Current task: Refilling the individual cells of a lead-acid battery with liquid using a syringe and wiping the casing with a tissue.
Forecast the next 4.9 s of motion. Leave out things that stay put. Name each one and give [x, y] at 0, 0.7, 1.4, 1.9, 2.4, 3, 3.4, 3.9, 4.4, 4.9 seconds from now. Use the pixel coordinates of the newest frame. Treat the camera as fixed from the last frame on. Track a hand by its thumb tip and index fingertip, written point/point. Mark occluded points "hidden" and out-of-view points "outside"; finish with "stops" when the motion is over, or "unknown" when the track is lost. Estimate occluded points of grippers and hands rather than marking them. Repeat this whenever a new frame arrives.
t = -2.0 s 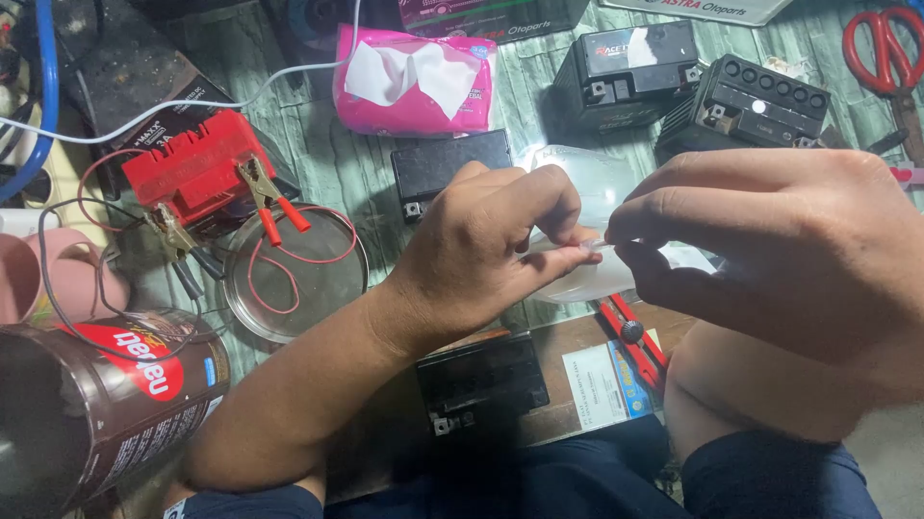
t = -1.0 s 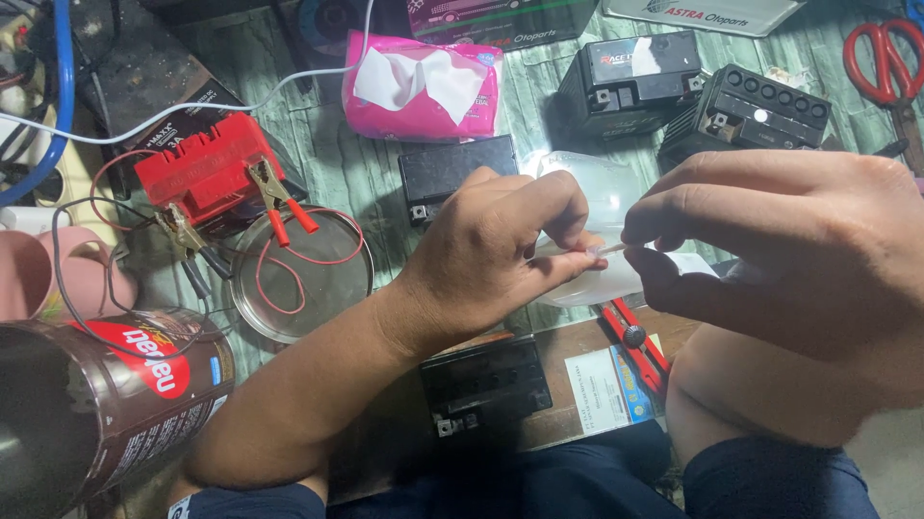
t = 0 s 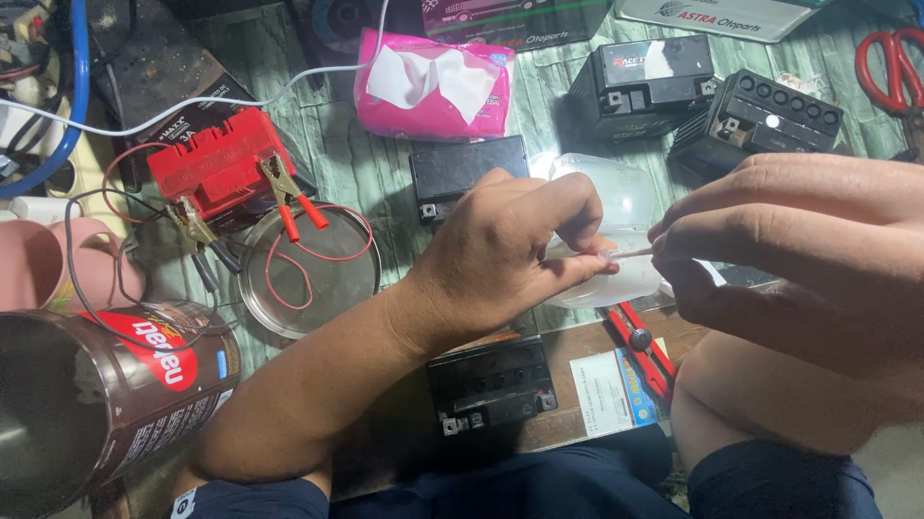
thin syringe with blue needle hub: [612, 257] [614, 259] [616, 259] [613, 260] [611, 256] [624, 282] [627, 287] [660, 311] [785, 291] [903, 311]
left hand: [609, 268]/[579, 239] [610, 271]/[577, 243] [611, 276]/[580, 244] [611, 274]/[581, 246] [605, 267]/[580, 240] [602, 262]/[598, 267] [612, 259]/[593, 278] [640, 310]/[613, 283] outside [419, 422]/[420, 392]
right hand: [654, 269]/[665, 256] [665, 268]/[667, 256] [679, 283]/[679, 255] [691, 284]/[695, 251] [675, 291]/[670, 237] [712, 308]/[619, 261] [700, 347]/[613, 288] [818, 394]/[635, 268] outside/[788, 277] outside

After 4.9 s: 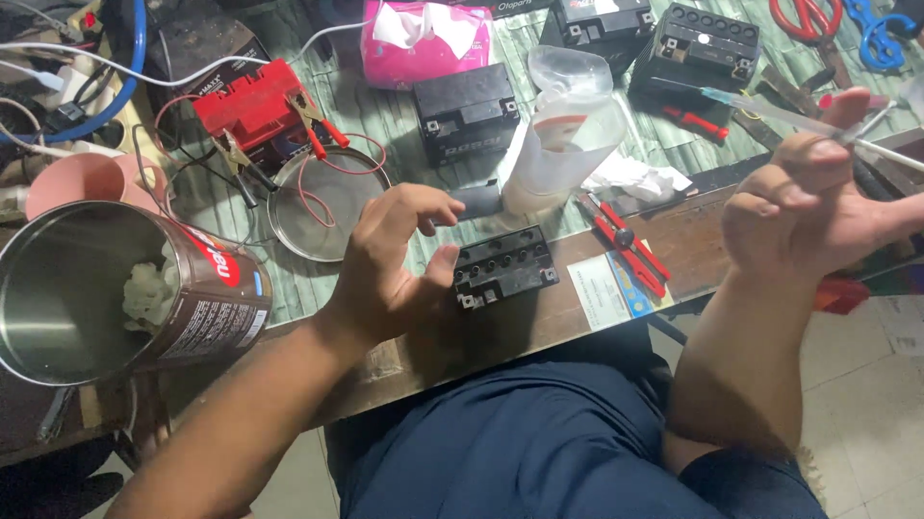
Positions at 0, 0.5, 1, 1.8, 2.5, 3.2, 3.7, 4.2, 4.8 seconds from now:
thin syringe with blue needle hub: [820, 128] [781, 227] [666, 290] [619, 277] [590, 272] [579, 267] [565, 251] [558, 243] [553, 221]
left hand: [450, 246]/[448, 227] [485, 346]/[459, 238] [457, 311]/[475, 241] [483, 299]/[473, 238] [453, 282]/[475, 244] [437, 286]/[473, 244] [426, 295]/[471, 245] [429, 294]/[471, 244] [473, 296]/[471, 243]
right hand: outside/[868, 100] [853, 329]/[833, 224] [798, 330]/[686, 288] [710, 293]/[624, 291] [672, 292]/[602, 294] [667, 275]/[595, 287] [636, 249]/[578, 266] [620, 228]/[567, 255] [616, 181]/[560, 231]

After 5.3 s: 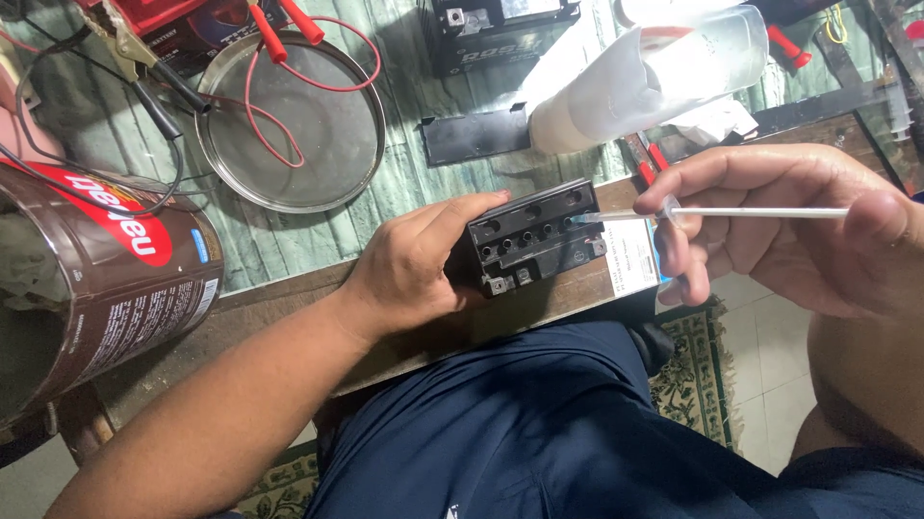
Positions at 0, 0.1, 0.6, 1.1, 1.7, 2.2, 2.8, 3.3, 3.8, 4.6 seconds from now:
thin syringe with blue needle hub: [666, 212] [665, 212] [667, 211] [668, 210] [670, 211] [734, 213] [889, 201] [831, 210] [750, 203] [743, 203]
left hand: [510, 282]/[501, 199] [509, 283]/[499, 199] [512, 286]/[501, 199] [511, 284]/[500, 197] [510, 285]/[500, 198] [512, 283]/[500, 199] [481, 273]/[500, 200] [460, 262]/[501, 199] [504, 280]/[501, 199] [493, 272]/[501, 199]
right hand: [876, 204]/[644, 207] [866, 203]/[643, 208] [855, 200]/[646, 207] [828, 193]/[648, 206] [812, 195]/[652, 206] [905, 192]/[717, 205] outside [871, 190]/[898, 285] [912, 205]/[746, 194] [916, 208]/[742, 192]

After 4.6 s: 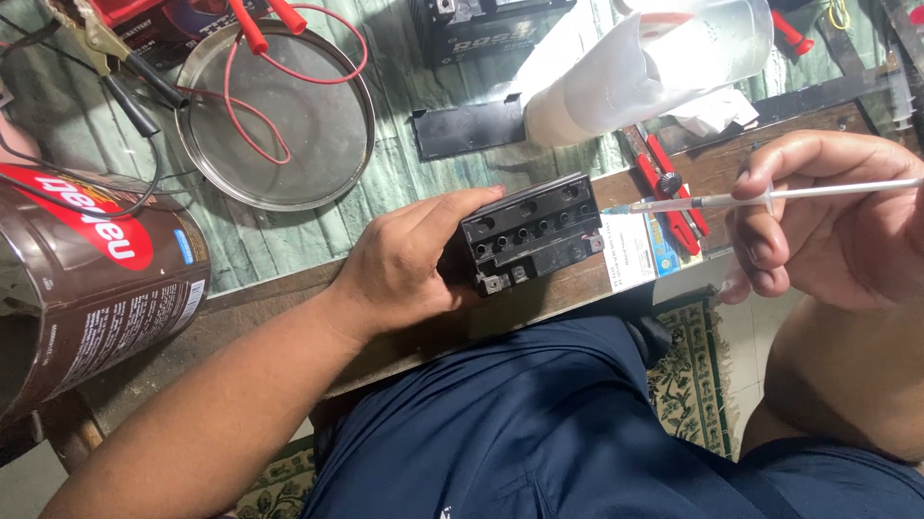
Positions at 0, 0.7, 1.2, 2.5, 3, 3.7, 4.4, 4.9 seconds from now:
thin syringe with blue needle hub: [746, 199] [745, 200] [743, 199] [738, 203] [737, 204] [733, 204] [729, 206] [725, 208]
left hand: [487, 270]/[494, 195] [497, 274]/[494, 195] stops
right hand: outside/[744, 187] outside/[746, 191] [922, 181]/[744, 192] [897, 188]/[746, 196] [890, 186]/[750, 194] [875, 182]/[750, 197] [856, 191]/[751, 198] [847, 195]/[754, 201]

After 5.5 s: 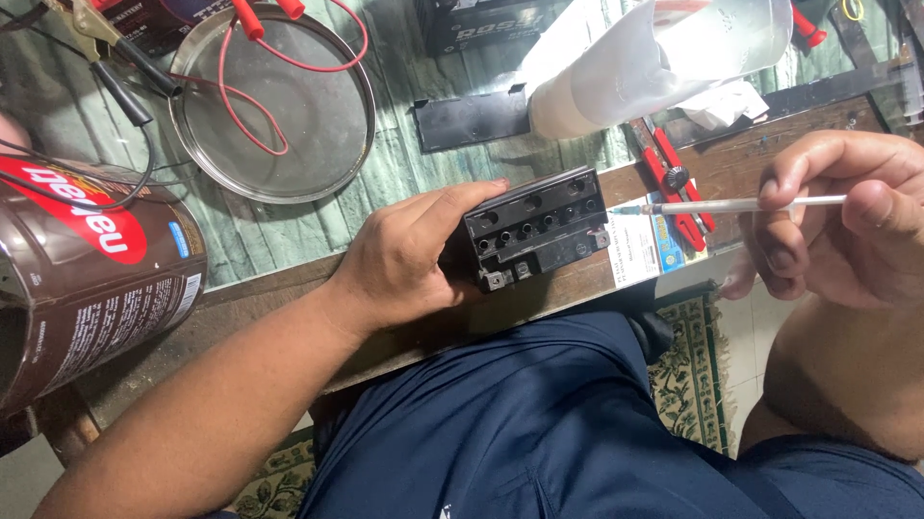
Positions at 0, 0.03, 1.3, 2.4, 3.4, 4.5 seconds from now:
thin syringe with blue needle hub: [733, 205] [733, 205] [742, 206] [911, 158] [738, 247] [710, 252]
left hand: [503, 278]/[497, 187] [505, 277]/[497, 187] [509, 277]/[498, 188] [486, 269]/[503, 189] [499, 268]/[506, 185] [503, 271]/[506, 184]
right hand: [859, 196]/[775, 196] [858, 197]/[775, 197] [857, 202]/[795, 201] [903, 301]/[911, 308] [823, 281]/[775, 252] [768, 280]/[732, 256]

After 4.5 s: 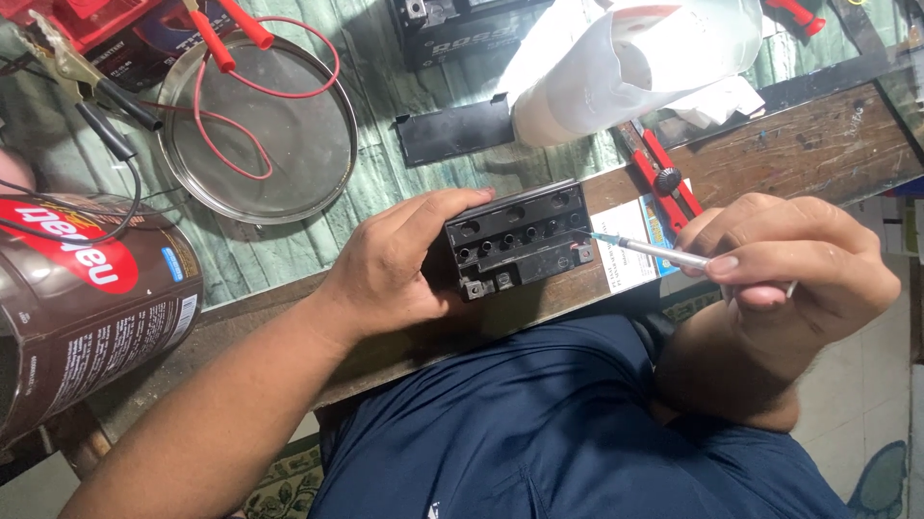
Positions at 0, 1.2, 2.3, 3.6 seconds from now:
thin syringe with blue needle hub: [690, 261] [672, 256] [673, 253] [840, 146]
left hand: [488, 283]/[484, 197] [486, 279]/[482, 198] [486, 281]/[483, 200] [417, 157]/[440, 123]
right hand: [748, 291]/[715, 264] [683, 266]/[712, 258] [695, 256]/[718, 252] [856, 163]/[856, 157]

